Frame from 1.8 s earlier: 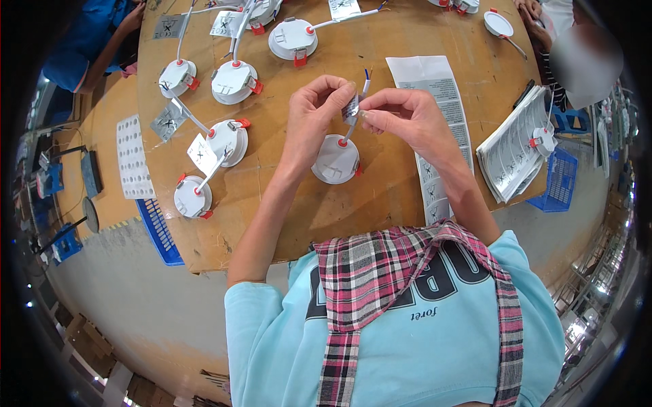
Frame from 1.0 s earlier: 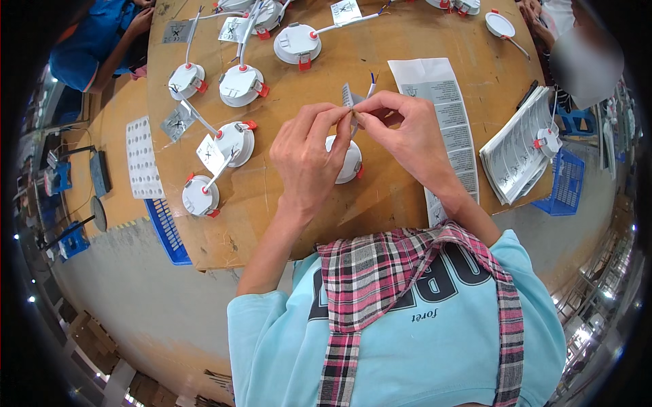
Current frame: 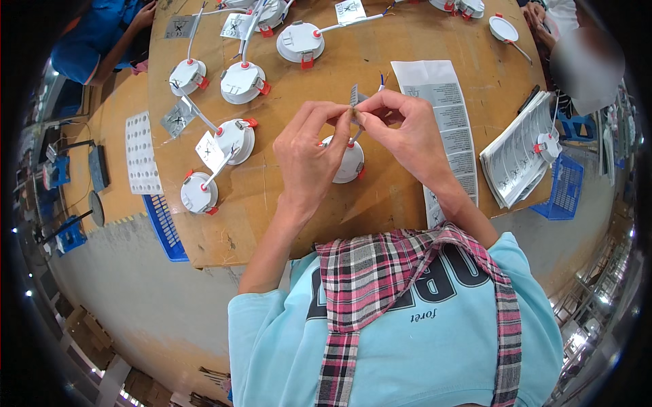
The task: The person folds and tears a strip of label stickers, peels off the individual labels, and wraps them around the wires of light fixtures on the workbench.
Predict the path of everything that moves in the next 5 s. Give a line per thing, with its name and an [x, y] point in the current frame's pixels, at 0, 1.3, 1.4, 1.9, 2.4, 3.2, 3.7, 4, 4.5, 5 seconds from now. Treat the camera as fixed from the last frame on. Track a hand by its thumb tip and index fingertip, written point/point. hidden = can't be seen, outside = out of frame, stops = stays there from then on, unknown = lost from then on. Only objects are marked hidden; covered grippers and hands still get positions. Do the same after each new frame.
silver label sticker: [357, 97] [360, 94] [361, 95] [355, 105] [350, 101] [368, 102] [382, 106] [383, 113] [386, 119] [387, 121]
left hand: [344, 116]/[344, 110] [350, 102]/[346, 91] [355, 94]/[349, 82] [350, 88]/[350, 95] [333, 79]/[351, 82] [350, 109]/[357, 110] [359, 112]/[367, 117] [362, 117]/[372, 119] [359, 116]/[366, 117] [360, 118]/[365, 120]
right hand: [363, 115]/[360, 111] [373, 116]/[368, 113] [376, 117]/[370, 114] [370, 111]/[362, 111] [375, 88]/[371, 90] [378, 99]/[374, 79] [392, 80]/[393, 49] [374, 97]/[381, 97] [377, 99]/[386, 103] [376, 102]/[382, 107]

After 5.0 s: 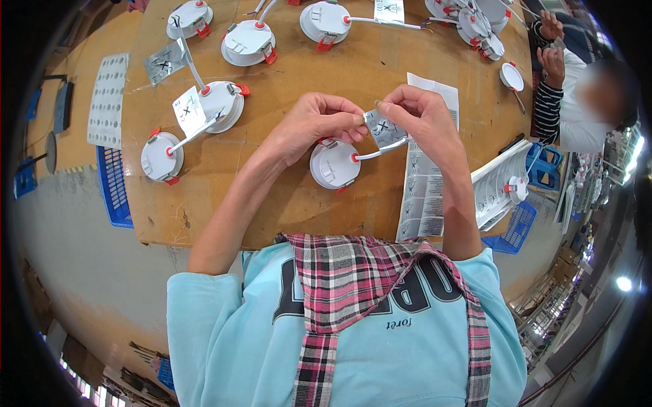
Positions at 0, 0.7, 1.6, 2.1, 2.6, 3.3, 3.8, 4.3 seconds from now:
right hand: [382, 107]/[383, 113] [395, 126]/[381, 113] [395, 130]/[395, 127] [392, 124]/[393, 123] [391, 125]/[392, 123] [387, 122]/[388, 121] [385, 123]/[386, 121] [383, 124]/[383, 123]

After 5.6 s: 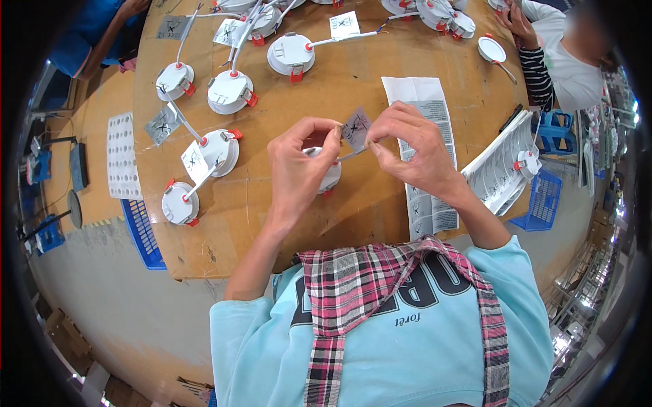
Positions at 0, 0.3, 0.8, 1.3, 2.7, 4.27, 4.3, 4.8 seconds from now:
white round downlight with red clips and cable: [319, 170] [314, 159] [314, 158] [320, 161] [319, 160] [326, 148] stops
silver label sticker: [356, 130] [371, 132] [369, 134] [371, 132] [373, 134] [356, 129] stops
left hand: [339, 136]/[341, 134] [353, 145]/[354, 139] [352, 144]/[353, 139] [359, 141]/[356, 135] [363, 144]/[358, 139] [334, 110]/[342, 118] [333, 109]/[342, 117] [315, 95]/[327, 99]
right hand: [374, 147]/[374, 142] [375, 147]/[376, 142] [376, 151]/[376, 144] [375, 153]/[372, 145] [372, 150]/[378, 146] [366, 157]/[375, 155] [367, 157]/[377, 156] [373, 179]/[382, 176]

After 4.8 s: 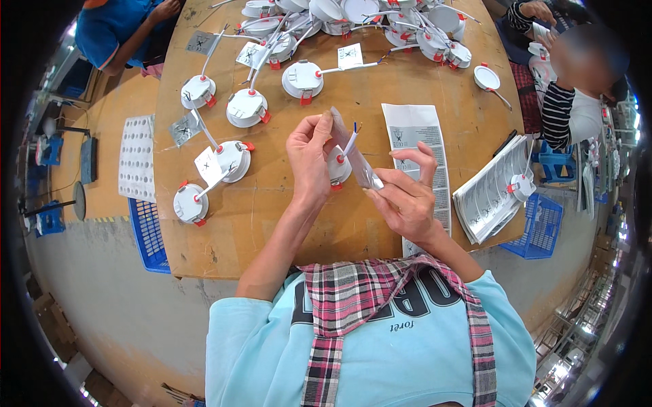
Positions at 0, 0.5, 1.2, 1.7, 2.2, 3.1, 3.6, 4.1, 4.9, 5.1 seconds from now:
silver label sticker: [354, 151] [361, 143] [350, 132] [347, 129] [344, 128] [340, 127] [342, 126] [345, 126] [358, 124] [358, 124]
right hand: [368, 196]/[376, 192] [400, 135]/[393, 113] [366, 128]/[367, 129] [363, 126]/[364, 123] [362, 126]/[361, 123] [361, 127]/[359, 123] [361, 127]/[361, 123] [361, 125]/[362, 122] [375, 125]/[381, 110] [376, 125]/[381, 110]

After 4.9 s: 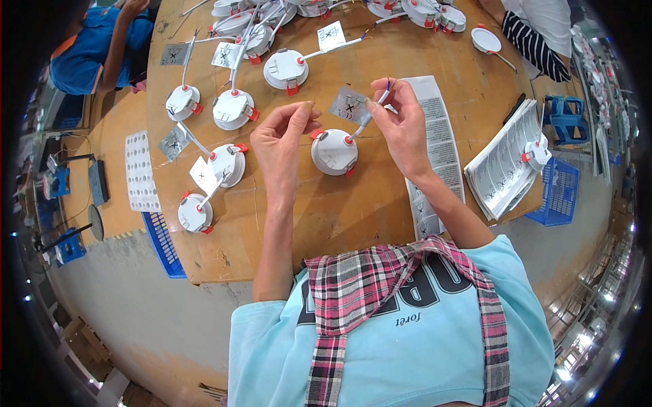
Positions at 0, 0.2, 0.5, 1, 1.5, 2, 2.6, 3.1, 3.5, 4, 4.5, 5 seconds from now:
white round downlight with red clips and cable: [334, 152] [334, 151] [335, 153] [335, 154] [332, 154] [335, 155] [339, 152] [348, 155] [355, 161] [352, 171] [359, 188] [352, 179]
silver label sticker: [350, 106] [350, 106] [349, 107] [348, 106] [347, 107] [345, 111] [347, 112] [342, 106] [342, 101] [337, 114] [370, 128] [356, 116]
left hand: [306, 108]/[312, 104] [310, 106]/[317, 101] [342, 116]/[334, 109] [335, 116]/[336, 114] [324, 111]/[336, 111] [334, 106]/[338, 105] [342, 118]/[342, 115] [358, 139]/[359, 128] [365, 142]/[369, 137] [362, 150]/[365, 147] [375, 167]/[379, 172] [361, 161]/[366, 161]
right hand: [369, 105]/[374, 88] [370, 105]/[374, 87] [368, 105]/[372, 89] [369, 106]/[374, 89] [370, 106]/[374, 88] [363, 107]/[359, 105] [360, 109]/[357, 108] [361, 118]/[365, 115] [364, 111]/[368, 109] [360, 117]/[365, 122] [385, 131]/[388, 114] [417, 105]/[403, 99]

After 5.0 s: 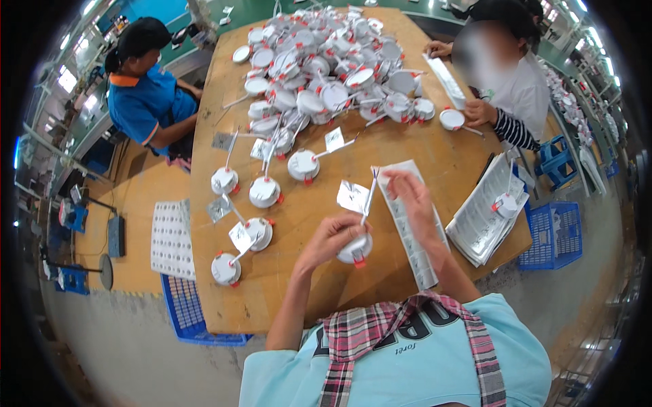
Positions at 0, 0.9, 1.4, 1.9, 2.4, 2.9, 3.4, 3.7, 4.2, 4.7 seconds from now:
white round downlight with red clips and cable: [354, 245] [275, 217] stops
silver label sticker: [352, 196] [264, 183] stops
white round downlight with red clips and cable: [334, 96] [334, 96] [334, 96] [332, 94] [355, 106] [355, 228] [353, 239] [360, 254] [361, 249] [352, 241]
left hand: [360, 230]/[364, 231] [316, 230]/[316, 221] [321, 175]/[322, 159] [342, 106]/[336, 95] [339, 91]/[348, 86] [366, 219]/[339, 182] [367, 238]/[352, 206] [377, 245]/[374, 240] [372, 236]/[371, 232] [369, 232]/[363, 224]
right hand: [394, 183]/[385, 181] [396, 203]/[396, 195] [378, 192]/[376, 181] [373, 202]/[371, 197] [396, 182]/[398, 166] [365, 207]/[357, 208] [360, 217]/[358, 217] [368, 206]/[366, 216] [382, 180]/[370, 188] [374, 174]/[365, 178]

